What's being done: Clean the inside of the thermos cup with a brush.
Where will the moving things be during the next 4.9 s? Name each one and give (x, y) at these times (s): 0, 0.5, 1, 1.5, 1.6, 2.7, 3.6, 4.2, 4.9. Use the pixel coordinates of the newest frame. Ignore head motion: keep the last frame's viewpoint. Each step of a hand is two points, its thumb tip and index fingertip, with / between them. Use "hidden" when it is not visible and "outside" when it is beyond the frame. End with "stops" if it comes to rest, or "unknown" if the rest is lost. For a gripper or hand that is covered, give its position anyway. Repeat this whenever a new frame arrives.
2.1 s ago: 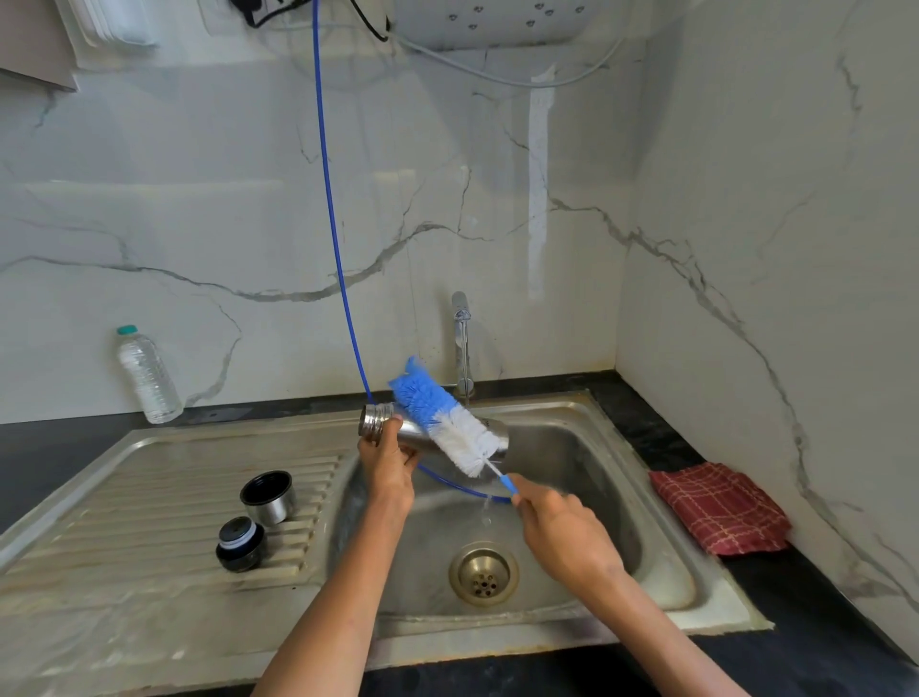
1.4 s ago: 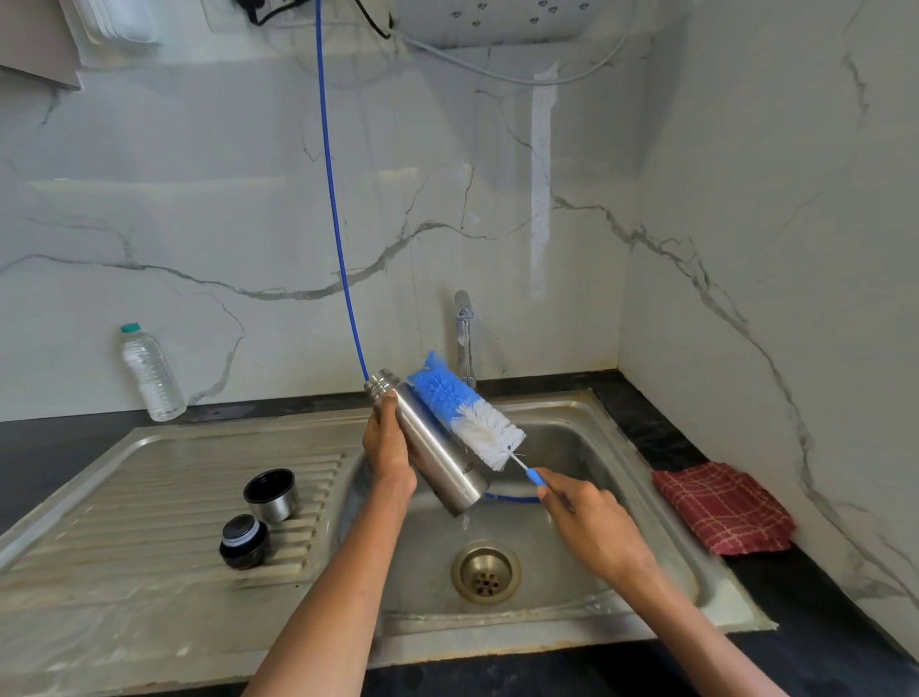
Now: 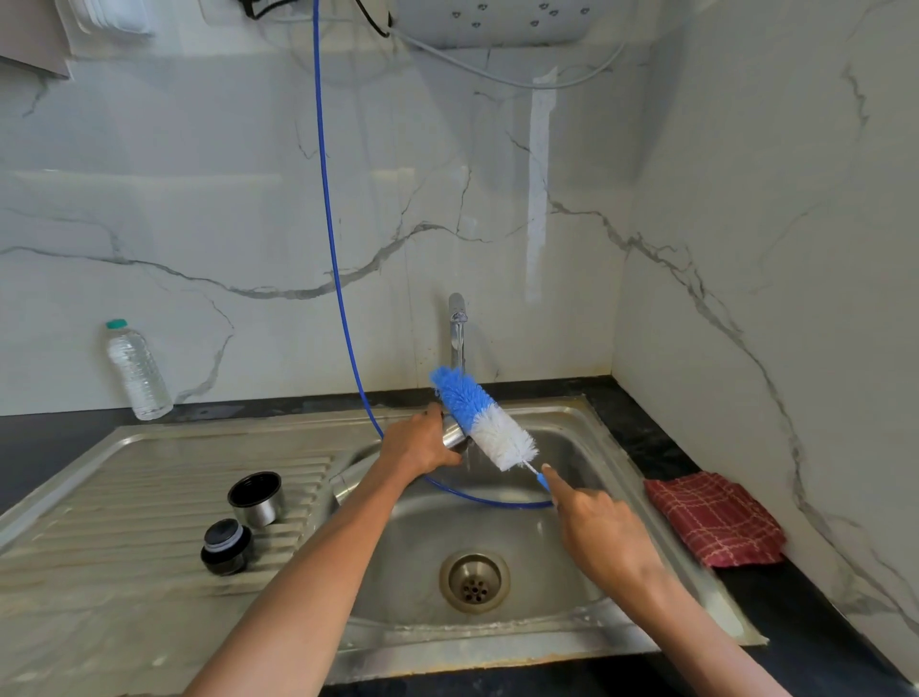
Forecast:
stainless steel thermos bottle: (399, 460) (402, 454) (402, 472) (411, 489) (417, 492) (412, 489) (426, 473) (433, 470) (428, 458)
blue and white bottle brush: (501, 437) (500, 443) (496, 437) (499, 436) (496, 426) (489, 422) (513, 419) (497, 406) (511, 416)
left hand: (464, 458)/(440, 415) (464, 460)/(450, 420) (460, 440)/(432, 424) (463, 441)/(442, 452) (470, 448)/(451, 449) (448, 431)/(437, 461) (466, 421)/(455, 447) (466, 420)/(457, 447) (444, 403)/(446, 433)
right hand: (577, 509)/(549, 456) (565, 507)/(544, 456) (571, 508)/(543, 453) (582, 504)/(550, 447) (573, 494)/(542, 435) (566, 480)/(535, 428) (570, 463)/(557, 434) (559, 454)/(549, 430) (563, 463)/(551, 441)

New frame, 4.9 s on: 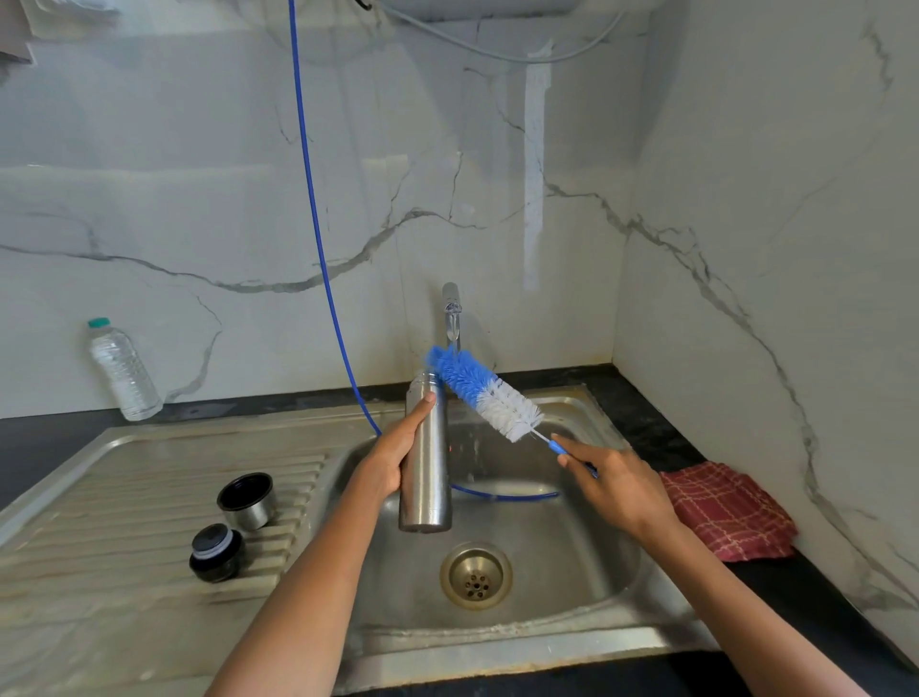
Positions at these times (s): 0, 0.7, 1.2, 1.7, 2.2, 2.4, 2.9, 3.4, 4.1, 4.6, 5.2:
stainless steel thermos bottle: (425, 454) (414, 429) (422, 440) (418, 442) (423, 436) (423, 431) (431, 442) (426, 441) (434, 441) (438, 438) (385, 428)
blue and white bottle brush: (510, 410) (497, 455) (500, 450) (488, 443) (482, 443) (510, 443) (520, 455) (502, 447) (503, 453) (503, 451) (510, 452)
left hand: (440, 397)/(443, 428) (405, 403)/(389, 403) (415, 421)/(380, 409) (400, 413)/(374, 432) (407, 411)/(374, 424) (396, 405)/(375, 426) (402, 410)/(374, 421) (411, 417)/(383, 407) (423, 441)/(412, 399) (427, 433)/(415, 397) (341, 418)/(332, 434)
right hand: (564, 457)/(552, 434) (542, 499)/(533, 485) (547, 496)/(535, 478) (531, 494)/(518, 472) (535, 495)/(518, 473) (562, 499)/(547, 472) (561, 504)/(547, 482) (555, 497)/(538, 475) (555, 504)/(530, 491) (560, 503)/(534, 492) (561, 507)/(536, 503)

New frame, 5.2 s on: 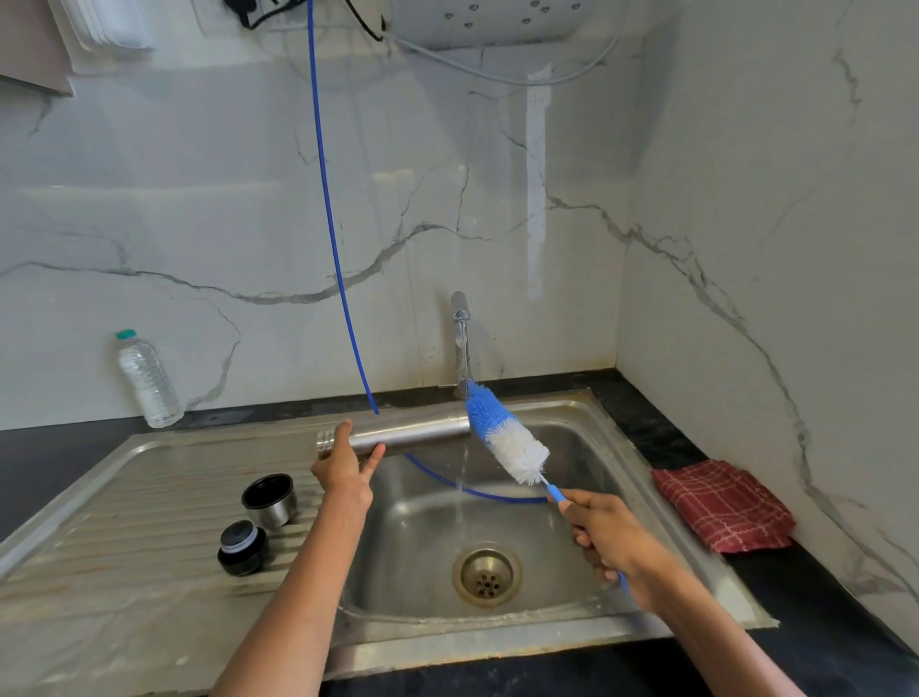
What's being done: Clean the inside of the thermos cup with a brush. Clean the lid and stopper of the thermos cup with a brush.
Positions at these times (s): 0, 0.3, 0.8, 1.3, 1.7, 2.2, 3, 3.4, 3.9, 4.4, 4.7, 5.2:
stainless steel thermos bottle: (398, 431) (410, 424) (415, 427) (417, 437) (423, 473) (402, 426) (343, 377) (254, 378) (143, 465) (150, 478) (146, 483) (139, 479)
blue and white bottle brush: (518, 450) (514, 439) (511, 434) (519, 460) (552, 463) (570, 461) (503, 471) (417, 431) (286, 457) (319, 449) (330, 454) (390, 467)
left hand: (356, 421)/(348, 437) (368, 428)/(359, 445) (371, 428)/(360, 444) (387, 409)/(357, 418) (453, 435)/(430, 416) (445, 460)/(461, 414) (374, 426)/(409, 403) (304, 388)/(280, 341) (145, 396)/(89, 397) (166, 416)/(94, 411) (141, 415)/(64, 400) (289, 493)/(242, 495)
right hand: (568, 501)/(543, 498) (549, 494)/(526, 486) (543, 486)/(521, 466) (566, 510)/(546, 519) (608, 500)/(600, 501) (629, 510)/(616, 507) (573, 533)/(548, 534) (483, 497)/(462, 496) (350, 500)/(346, 510) (379, 493)/(375, 504) (395, 496)/(391, 507) (456, 504)/(449, 509)

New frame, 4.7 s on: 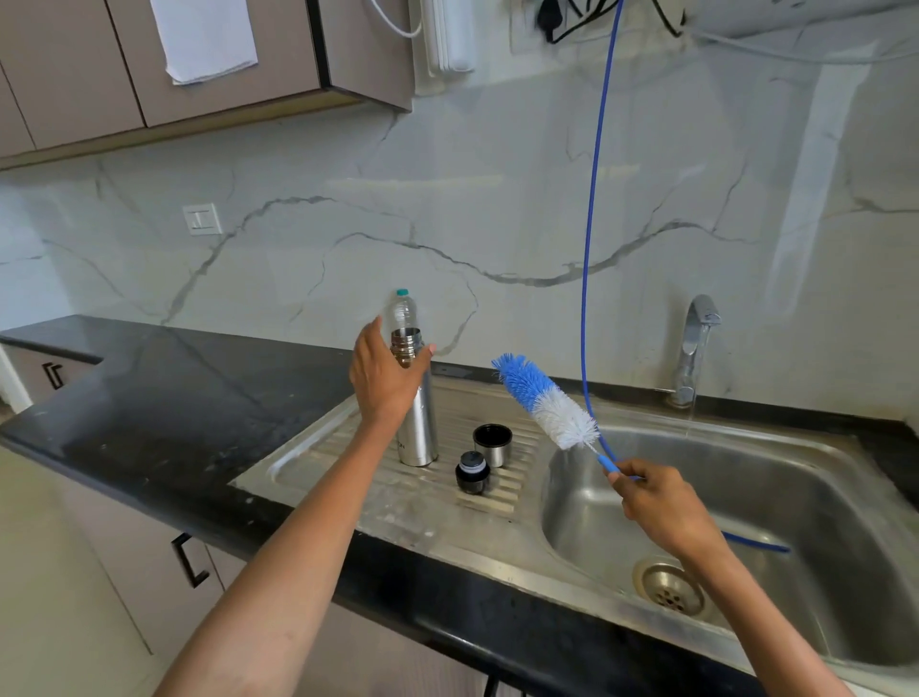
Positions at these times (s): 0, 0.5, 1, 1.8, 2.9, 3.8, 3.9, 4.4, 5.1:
blue and white bottle brush: (564, 418) (616, 446) (739, 484) (840, 464) (713, 482) (677, 472) (673, 475) (671, 475) (691, 467)
steel cup lid with black interior: (492, 444) (486, 440) (586, 403) (690, 417) (620, 455) (598, 435) (593, 446) (592, 437) (601, 438)
left hand: (434, 350)/(392, 329) (510, 442)/(471, 433) (609, 427)/(585, 402) (712, 438)/(693, 419) (636, 432)/(637, 456) (595, 411)/(599, 430) (596, 423)/(596, 444) (592, 415)/(598, 431) (604, 410)/(606, 426)
right hand: (619, 472)/(611, 481) (680, 500)/(670, 503) (844, 567)/(837, 584) (903, 553)/(885, 556) (834, 537)/(816, 507) (754, 528)/(753, 530) (776, 521)/(775, 512) (760, 527)/(760, 528) (795, 512)/(795, 507)

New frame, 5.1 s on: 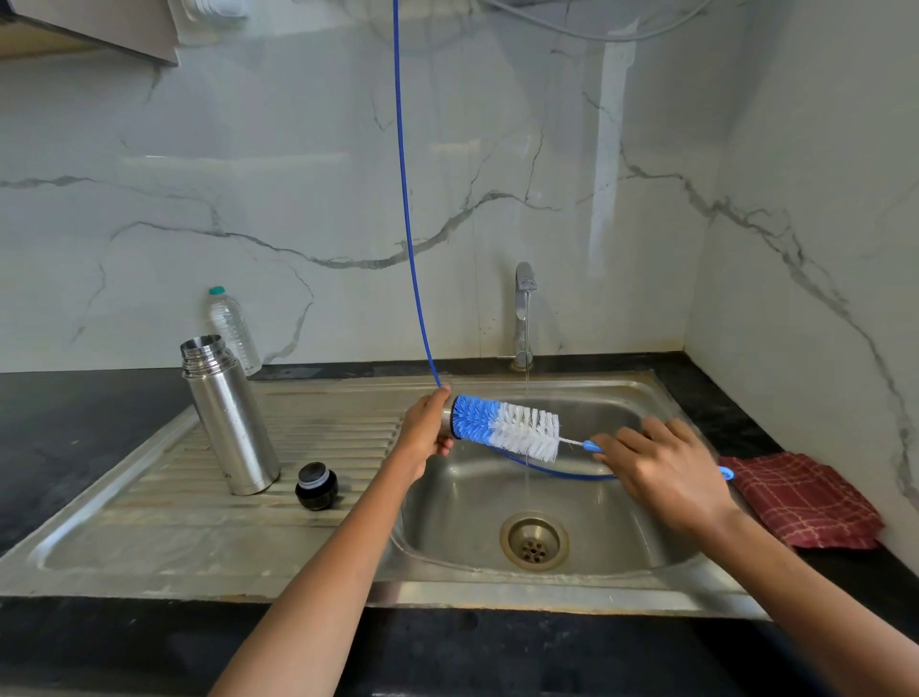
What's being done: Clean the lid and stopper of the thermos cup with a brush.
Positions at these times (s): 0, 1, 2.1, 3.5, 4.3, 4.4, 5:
blue and white bottle brush: (526, 430) (528, 426) (538, 410) (508, 406) (507, 390) (509, 393) (526, 398)
steel cup lid with black interior: (449, 417) (436, 404) (481, 400) (458, 396) (460, 374) (459, 370) (483, 383)
left hand: (448, 389)/(454, 403) (423, 386)/(437, 399) (486, 398)/(464, 382) (466, 384)/(470, 405) (468, 379)/(475, 385) (468, 379)/(470, 382) (489, 401)/(478, 393)
right hand: (607, 452)/(608, 446) (581, 462)/(581, 492) (578, 464)/(591, 493) (584, 467)/(555, 426) (546, 454)/(552, 475) (541, 456)/(546, 480) (550, 449)/(549, 478)

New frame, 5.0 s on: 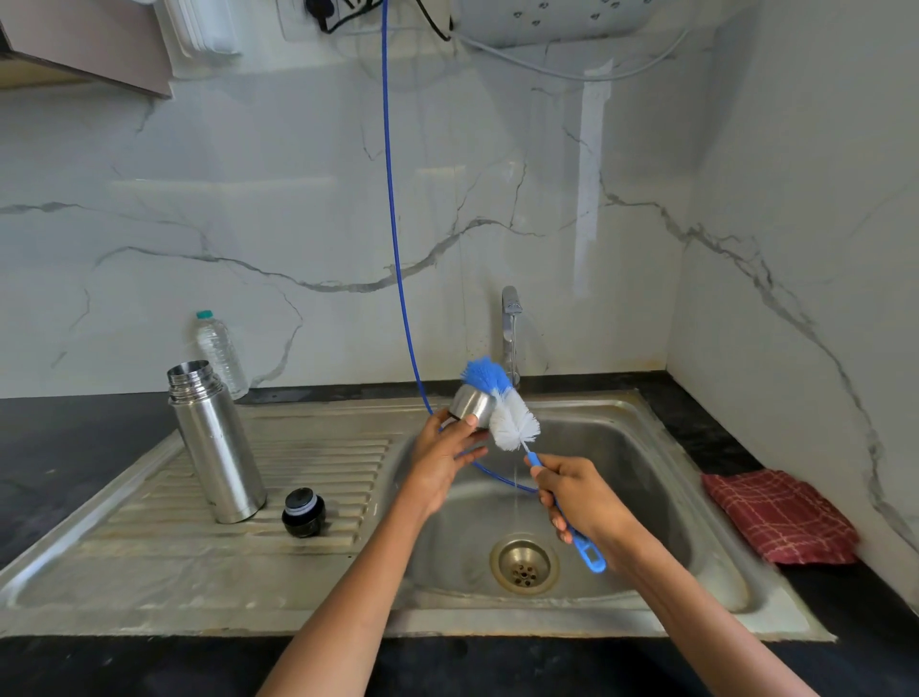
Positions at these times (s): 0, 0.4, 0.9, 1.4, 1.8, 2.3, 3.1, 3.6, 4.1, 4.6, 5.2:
blue and white bottle brush: (513, 420) (505, 444) (509, 437) (507, 445) (517, 458) (529, 442) (513, 445) (502, 428) (490, 426) (510, 431) (490, 429)
steel cup lid with black interior: (471, 405) (448, 424) (465, 436) (472, 470) (486, 483) (500, 455) (427, 396) (445, 411) (445, 420) (466, 432) (447, 427)
left hand: (477, 422)/(466, 415) (456, 445)/(444, 405) (465, 463)/(462, 427) (461, 487)/(474, 456) (472, 498)/(486, 470) (487, 477)/(475, 432) (441, 410)/(412, 389) (449, 423)/(439, 404) (453, 433)/(442, 407) (464, 444)/(456, 420) (446, 426)/(440, 414)
right hand: (537, 470)/(537, 499) (548, 506)/(538, 513) (554, 489)/(545, 481) (565, 472)/(546, 457) (579, 480)/(555, 465) (591, 468)/(567, 451) (567, 495)/(546, 470) (546, 475)/(529, 455) (538, 481)/(518, 475) (549, 485)/(534, 480) (535, 491)/(519, 478)

